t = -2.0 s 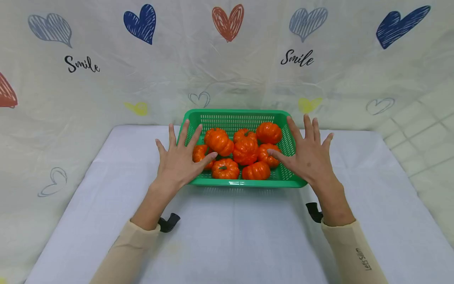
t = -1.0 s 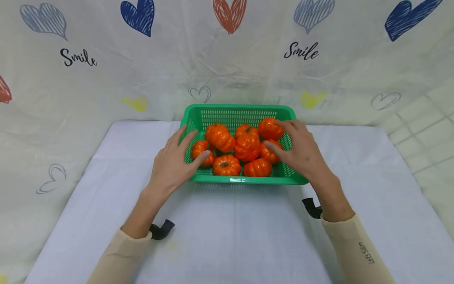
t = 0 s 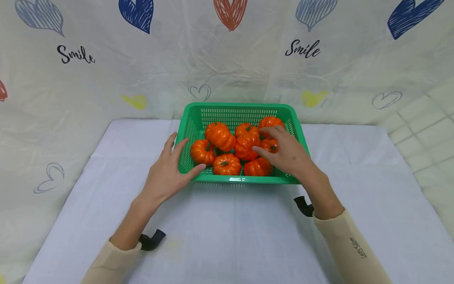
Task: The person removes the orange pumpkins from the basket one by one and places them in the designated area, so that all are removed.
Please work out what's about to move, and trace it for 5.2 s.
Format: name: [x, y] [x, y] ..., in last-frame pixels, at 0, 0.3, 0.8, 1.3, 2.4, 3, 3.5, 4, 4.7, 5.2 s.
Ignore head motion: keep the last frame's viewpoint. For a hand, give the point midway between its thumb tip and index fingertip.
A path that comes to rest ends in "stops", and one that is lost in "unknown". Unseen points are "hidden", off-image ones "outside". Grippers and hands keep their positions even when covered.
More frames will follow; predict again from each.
small orange pumpkin: [248, 146] [248, 146] [248, 146] [248, 146] [258, 137] [259, 138] [265, 135] [274, 129] [289, 122] [303, 116]
right hand: [263, 140] [261, 141] [256, 140] [255, 141] [259, 134] [261, 137] [267, 132] [274, 124] [293, 119] [309, 113]

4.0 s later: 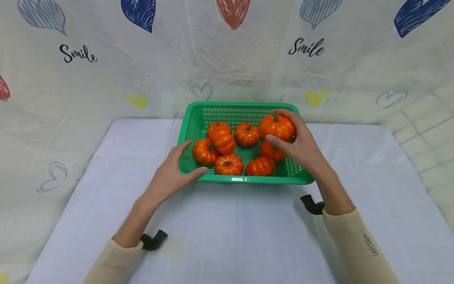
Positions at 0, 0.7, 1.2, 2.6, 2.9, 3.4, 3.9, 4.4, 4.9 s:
small orange pumpkin: [277, 129] [292, 122] [307, 116] [321, 114] [321, 115] [320, 118] [316, 120] [314, 122] [313, 125]
right hand: [277, 124] [296, 118] [313, 112] [333, 112] [333, 114] [332, 116] [328, 118] [325, 121] [324, 124]

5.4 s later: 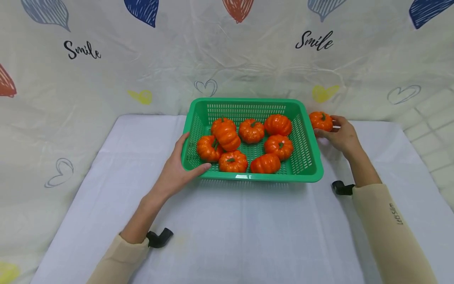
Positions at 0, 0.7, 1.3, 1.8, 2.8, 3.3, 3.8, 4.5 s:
right hand: [332, 122] [338, 116] [342, 110] [329, 112] [297, 137] [290, 144] [286, 147] [278, 142]

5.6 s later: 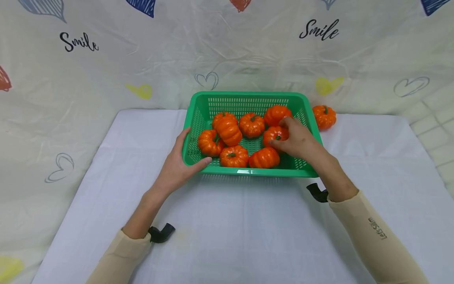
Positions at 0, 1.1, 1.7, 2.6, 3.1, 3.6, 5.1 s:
small orange pumpkin: [276, 138] [283, 123] [297, 117] [325, 110] [341, 108] [349, 108] [358, 113]
right hand: [281, 133] [289, 117] [304, 111] [336, 102] [352, 100] [362, 99] [372, 104]

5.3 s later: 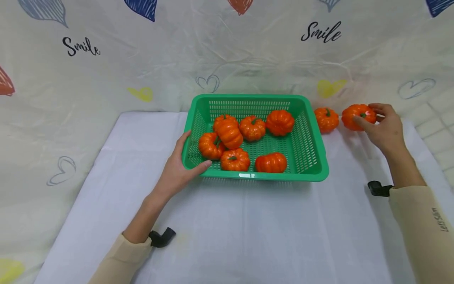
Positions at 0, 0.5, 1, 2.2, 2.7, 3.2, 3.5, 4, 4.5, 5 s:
right hand: [372, 108] [367, 109] [367, 110] [377, 105] [370, 101] [353, 106] [345, 109] [333, 115] [319, 124] [305, 134]

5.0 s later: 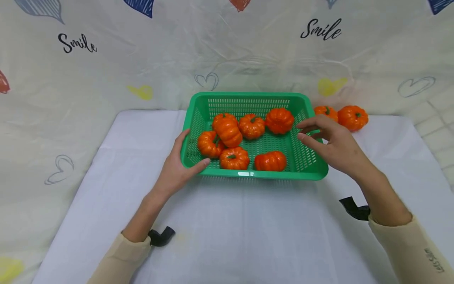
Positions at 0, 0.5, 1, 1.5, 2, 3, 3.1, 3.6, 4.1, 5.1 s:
small orange pumpkin: [270, 161] [270, 161] [270, 161] [270, 161] [269, 161] [272, 149] [274, 148] [279, 137] [280, 139] [293, 129]
right hand: [305, 133] [293, 143] [285, 151] [278, 156] [274, 159] [281, 140] [282, 139] [288, 131] [286, 132] [301, 122]

